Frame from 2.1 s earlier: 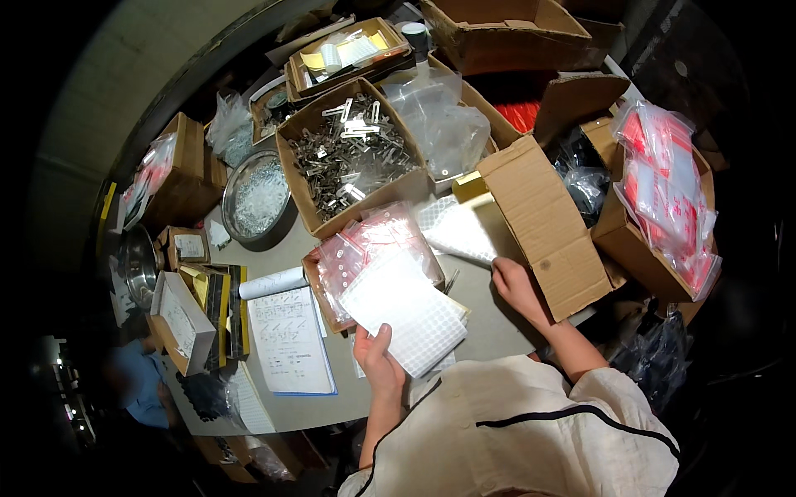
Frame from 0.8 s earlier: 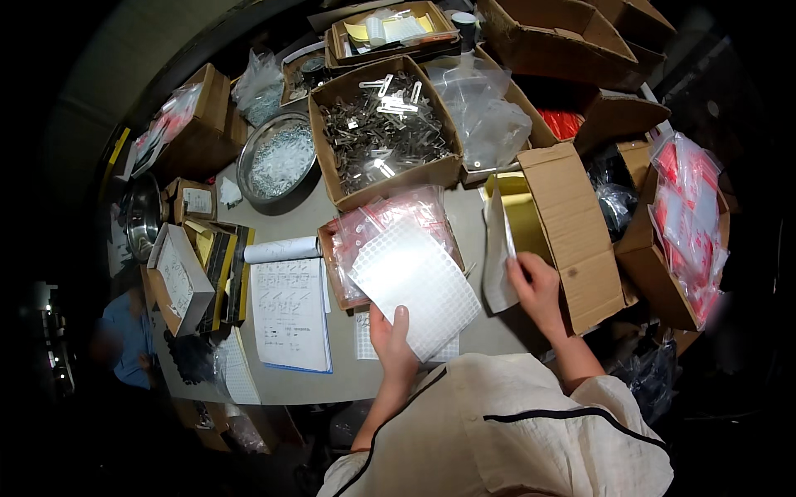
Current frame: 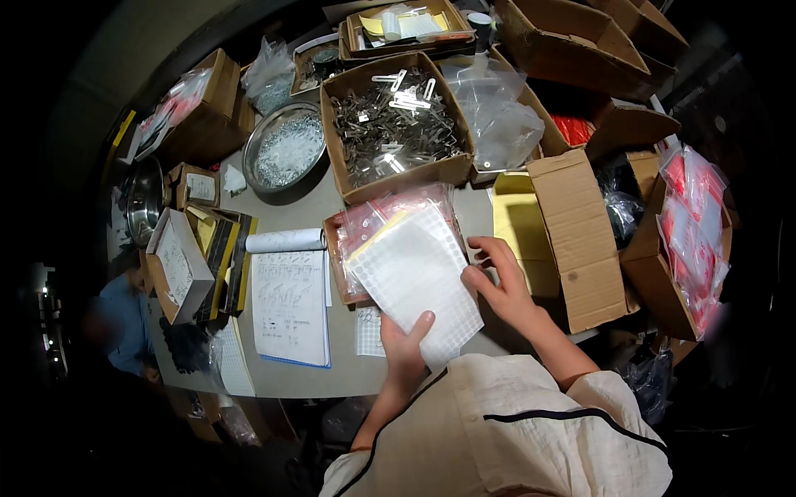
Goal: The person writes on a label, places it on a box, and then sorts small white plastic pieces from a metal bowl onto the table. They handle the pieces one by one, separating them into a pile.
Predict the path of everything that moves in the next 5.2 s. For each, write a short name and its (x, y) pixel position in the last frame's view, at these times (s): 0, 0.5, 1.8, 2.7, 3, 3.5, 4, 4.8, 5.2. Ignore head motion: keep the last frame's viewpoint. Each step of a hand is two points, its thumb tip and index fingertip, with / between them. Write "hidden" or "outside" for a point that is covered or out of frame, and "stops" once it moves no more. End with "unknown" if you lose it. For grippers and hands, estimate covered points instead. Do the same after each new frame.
stack of white and yellow label sheets: (414, 283) (426, 292) (425, 275) (403, 293) (393, 289) (414, 320) (305, 364) (255, 370) (276, 369)
left hand: (429, 313)/(415, 285) (438, 313)/(430, 284) (438, 311)/(423, 280) (423, 320)/(411, 290) (412, 311)/(410, 286) (407, 337)/(406, 316) (308, 357)/(310, 336) (270, 372)/(262, 344) (285, 358)/(282, 331)
right hand: (465, 281)/(462, 256) (502, 212)/(508, 188) (512, 280)/(516, 258) (520, 266)/(518, 251) (541, 306)/(542, 262) (472, 308)/(475, 301) (434, 329)/(436, 311) (309, 350)/(293, 322) (324, 362)/(307, 340)

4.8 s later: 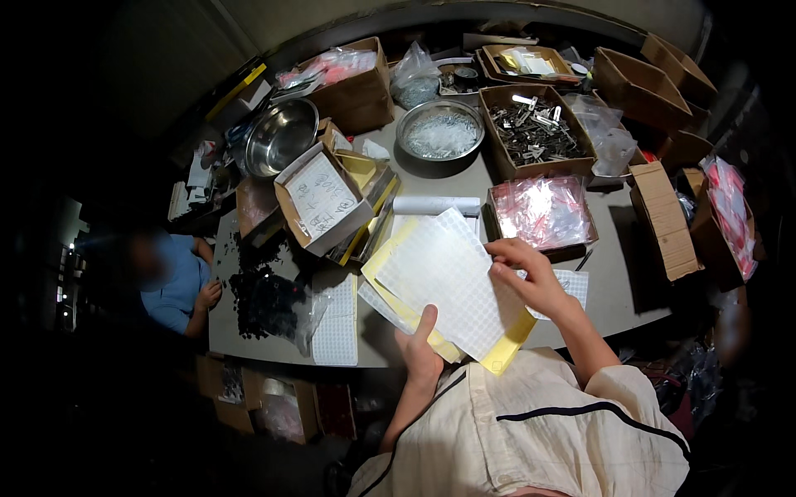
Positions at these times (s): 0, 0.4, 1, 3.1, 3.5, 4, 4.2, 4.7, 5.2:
stack of white and yellow label sheets: (445, 286) (468, 284) (477, 288) (529, 158) outside (530, 61) stops
handwritten grid label: (560, 293) (560, 293) (560, 293) (560, 293) (560, 293) (560, 293) (560, 293) (543, 295) (569, 199)
left hand: (433, 308)/(416, 287) (452, 295)/(441, 275) (423, 285)/(427, 270) (466, 247)/(462, 234) (365, 284)/(351, 278) (384, 265)/(378, 261) (424, 242)/(426, 235) (474, 341)/(471, 316) (509, 296)/(514, 274)
right hand: (497, 275)/(487, 247) (514, 285)/(497, 265) (565, 292)/(549, 280) (543, 160)/(540, 154) (565, 28)/(560, 15) (542, 79)/(531, 74) (570, 119)/(556, 114) (580, 292)/(585, 278) (609, 199)/(606, 196)

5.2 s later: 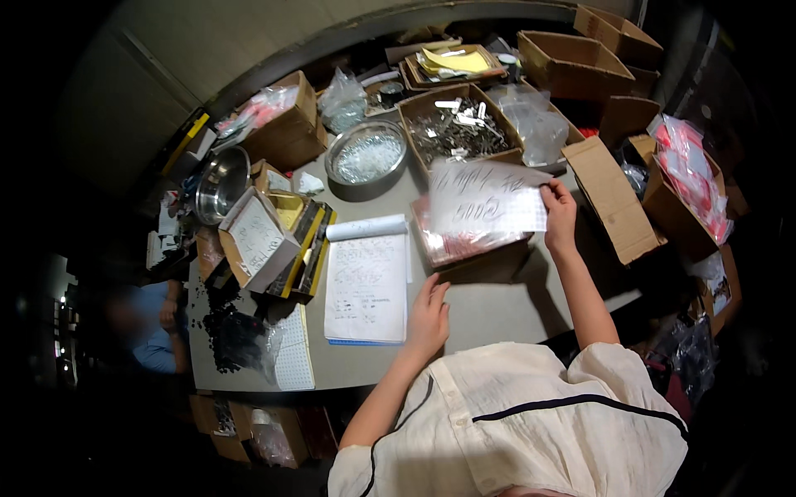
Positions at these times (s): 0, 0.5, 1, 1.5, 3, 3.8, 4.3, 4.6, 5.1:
handwritten grid label: (488, 198) (529, 172) (474, 203) (472, 212) stops
left hand: (444, 307)/(445, 285) (495, 241)/(485, 202) (444, 241)/(444, 225) (348, 319)/(329, 304) (378, 348)/(348, 321) (373, 348)/(350, 322) (369, 345)/(348, 321) (359, 332)/(342, 312) (360, 242)/(359, 213)
right hand: (539, 188)/(536, 185) (566, 192)/(560, 188) (516, 185)/(515, 181) (539, 239)/(541, 225) (534, 250)/(539, 239) (534, 253)/(538, 239) (529, 250)/(534, 238) stops

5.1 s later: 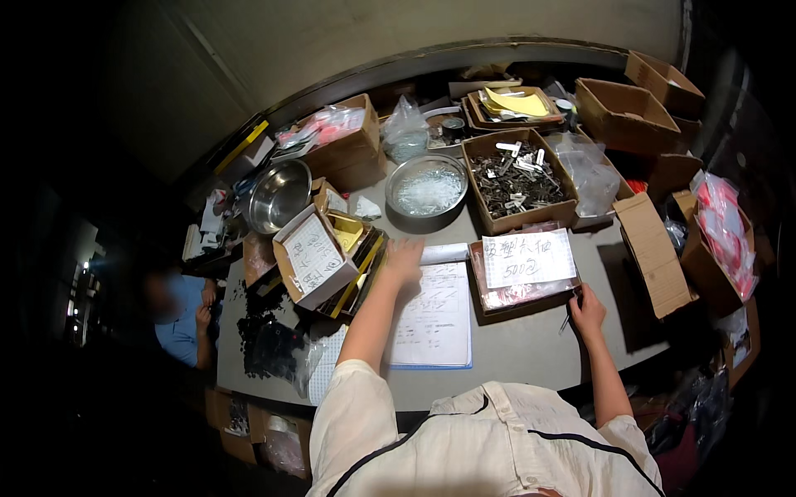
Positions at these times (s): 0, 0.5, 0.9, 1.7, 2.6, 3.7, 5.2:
blue clipboard with notepad: (430, 311) (436, 341) (434, 339) (343, 293) (336, 123) (343, 128) (343, 128)
pen: (570, 314) (573, 319) (574, 317) (574, 315) (576, 319) (580, 311) (579, 290)
left hand: (416, 272)/(419, 243) (412, 306)/(410, 294) (369, 301)/(389, 294) (304, 307)/(310, 293) (310, 129)/(309, 128) (427, 339)/(427, 314) (423, 341)/(417, 321)
right hand: (574, 297)/(580, 287) (577, 297)/(583, 287) (578, 296)/(583, 286) (580, 295)/(583, 287) (585, 299)/(589, 297) (587, 289)/(588, 282) (579, 267)/(581, 262)

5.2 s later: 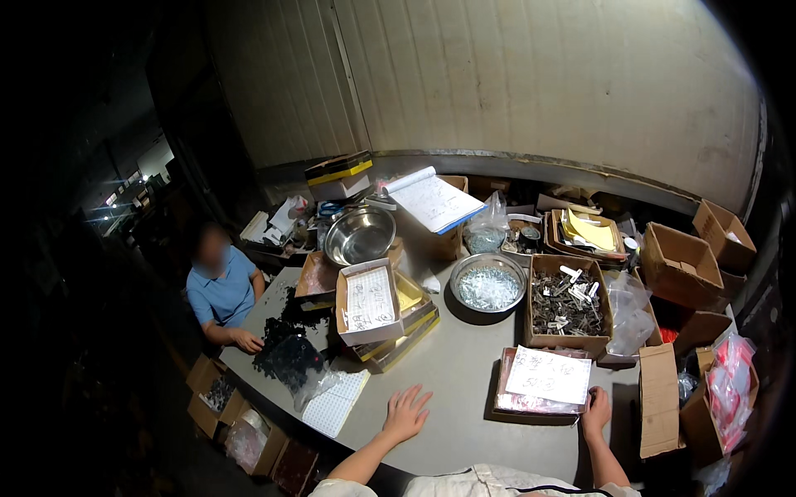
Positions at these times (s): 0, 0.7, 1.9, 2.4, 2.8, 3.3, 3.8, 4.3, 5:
handwritten grid label: (549, 375) (549, 375) (549, 375) (549, 375) (549, 375) (549, 375) (532, 378) (529, 381) (514, 385)
shallow box of pink plastic bags: (542, 385) (542, 385) (542, 385) (542, 385) (542, 385) (542, 385) (523, 385) (521, 386) (512, 387)
pen: (582, 416) (578, 416) (581, 419) (582, 418) (580, 418) (580, 415) (551, 427) (602, 383) (602, 383)
right hand: (589, 396)/(593, 392) (589, 397)/(592, 393) (589, 401)/(593, 396) (590, 400)/(593, 395) (590, 399)/(593, 394) (588, 397)/(592, 393) (559, 415)/(565, 404) (578, 386)/(579, 391) (550, 389)/(563, 388)

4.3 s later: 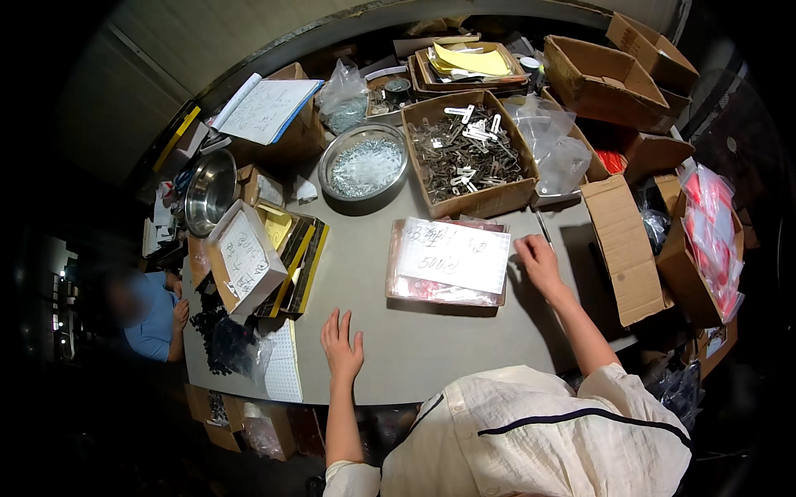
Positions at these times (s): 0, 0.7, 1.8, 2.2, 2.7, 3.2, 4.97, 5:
handwritten grid label: (454, 256) (439, 266) (381, 251) (381, 255) (363, 264) (367, 264) (351, 349) (353, 350)
shallow box of pink plastic bags: (448, 265) (438, 269) (393, 270) (388, 274) (363, 275) (368, 276) (354, 357) (356, 358)
metal bowl of small white pieces: (364, 165) (364, 165) (364, 165) (364, 165) (364, 165) (364, 165) (406, 271) (411, 273)
small clear plastic bag: hidden hidden (451, 259) (443, 287) (417, 306) hidden hidden hidden
left hand: (358, 336)/(348, 315) (356, 336)/(345, 315) (373, 286)/(380, 263) (442, 308)/(450, 291) (417, 315)/(417, 311) (373, 329)/(372, 327) (342, 395)/(341, 394) (342, 396)/(341, 395)
right hand: (515, 245)/(520, 248) (483, 257)/(500, 249) (459, 243)/(456, 243) (453, 269)/(450, 267) (426, 279)/(425, 274) (433, 235)/(424, 206) (428, 330)/(435, 312) (433, 335)/(440, 317)

